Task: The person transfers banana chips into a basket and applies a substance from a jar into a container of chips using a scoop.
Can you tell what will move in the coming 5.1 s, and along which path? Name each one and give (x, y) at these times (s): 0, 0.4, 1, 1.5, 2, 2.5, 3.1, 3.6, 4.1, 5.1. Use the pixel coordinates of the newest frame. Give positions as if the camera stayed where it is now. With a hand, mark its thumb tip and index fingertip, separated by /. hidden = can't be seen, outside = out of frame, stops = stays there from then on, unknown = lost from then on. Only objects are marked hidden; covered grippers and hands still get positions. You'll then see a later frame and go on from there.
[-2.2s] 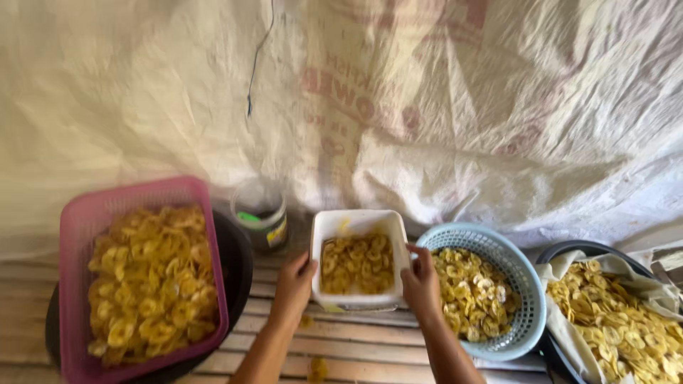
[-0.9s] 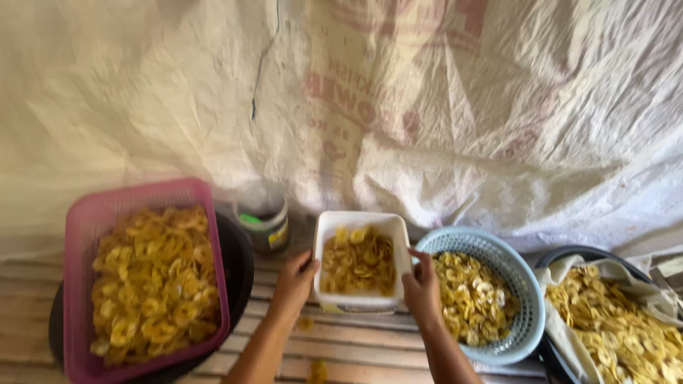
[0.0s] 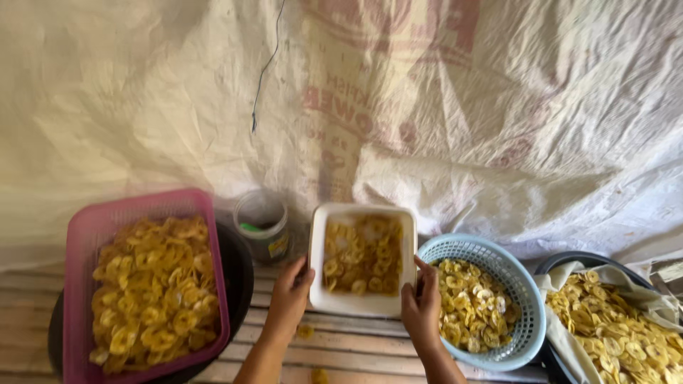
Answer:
white square plastic container: (363, 260) (361, 271) (364, 268) (362, 267) (361, 274) (358, 272) (362, 263) (362, 271) (362, 271) (360, 277)

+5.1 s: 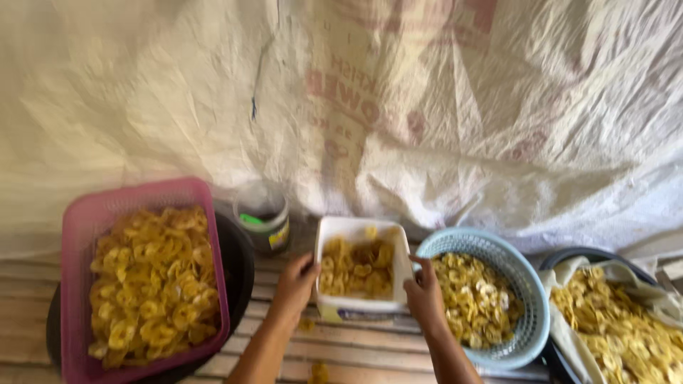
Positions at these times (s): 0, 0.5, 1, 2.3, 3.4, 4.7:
white square plastic container: (363, 268) (362, 256) (364, 252) (366, 253) (365, 263) (363, 257)

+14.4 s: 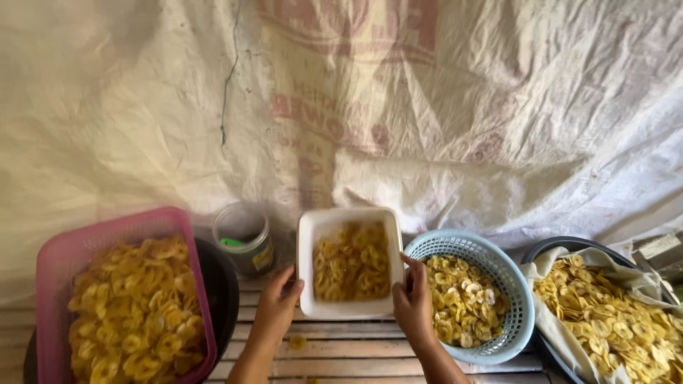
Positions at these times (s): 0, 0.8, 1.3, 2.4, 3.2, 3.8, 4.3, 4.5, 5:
white square plastic container: (350, 262) (352, 259) (352, 256) (355, 262) (352, 259) (356, 270) (356, 275) (353, 263) (352, 261)

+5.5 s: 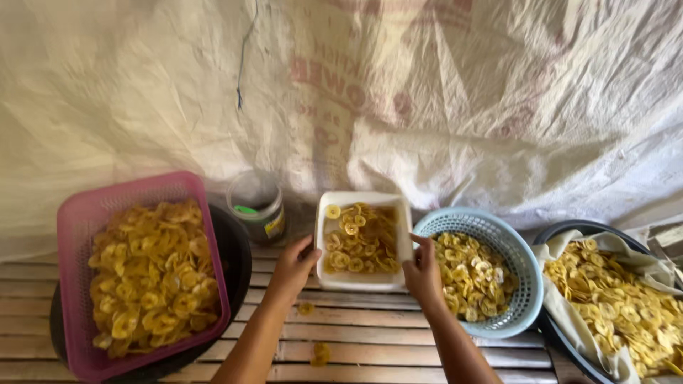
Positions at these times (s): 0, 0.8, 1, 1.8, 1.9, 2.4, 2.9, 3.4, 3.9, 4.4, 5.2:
white square plastic container: (364, 241) (361, 254) (379, 238) (528, 204) (523, 205) (520, 228) (528, 224) (530, 229) (540, 227) (421, 213) (345, 238)
light blue round basket: (476, 273) (476, 273) (476, 273) (469, 273) (470, 273) (459, 266) (459, 266) (464, 264) (461, 271) stops
left hand: (320, 256)/(315, 243) (321, 262)/(319, 250) (336, 256)/(333, 234) (411, 260)/(409, 259) (412, 259)/(411, 258) (406, 245)/(408, 247) (403, 247)/(405, 246) (407, 247)/(409, 242) (404, 249)/(408, 248) (353, 213)/(348, 188) (306, 239)/(296, 227)
right hand: (409, 267)/(413, 241) (409, 271)/(414, 244) (421, 255)/(433, 230) (542, 244)/(534, 220) (537, 244)/(525, 225) (529, 262)/(517, 248) (534, 262)/(517, 249) (541, 266)/(526, 252) (562, 264)/(553, 244) (459, 232)/(483, 205) (557, 250)/(583, 249)

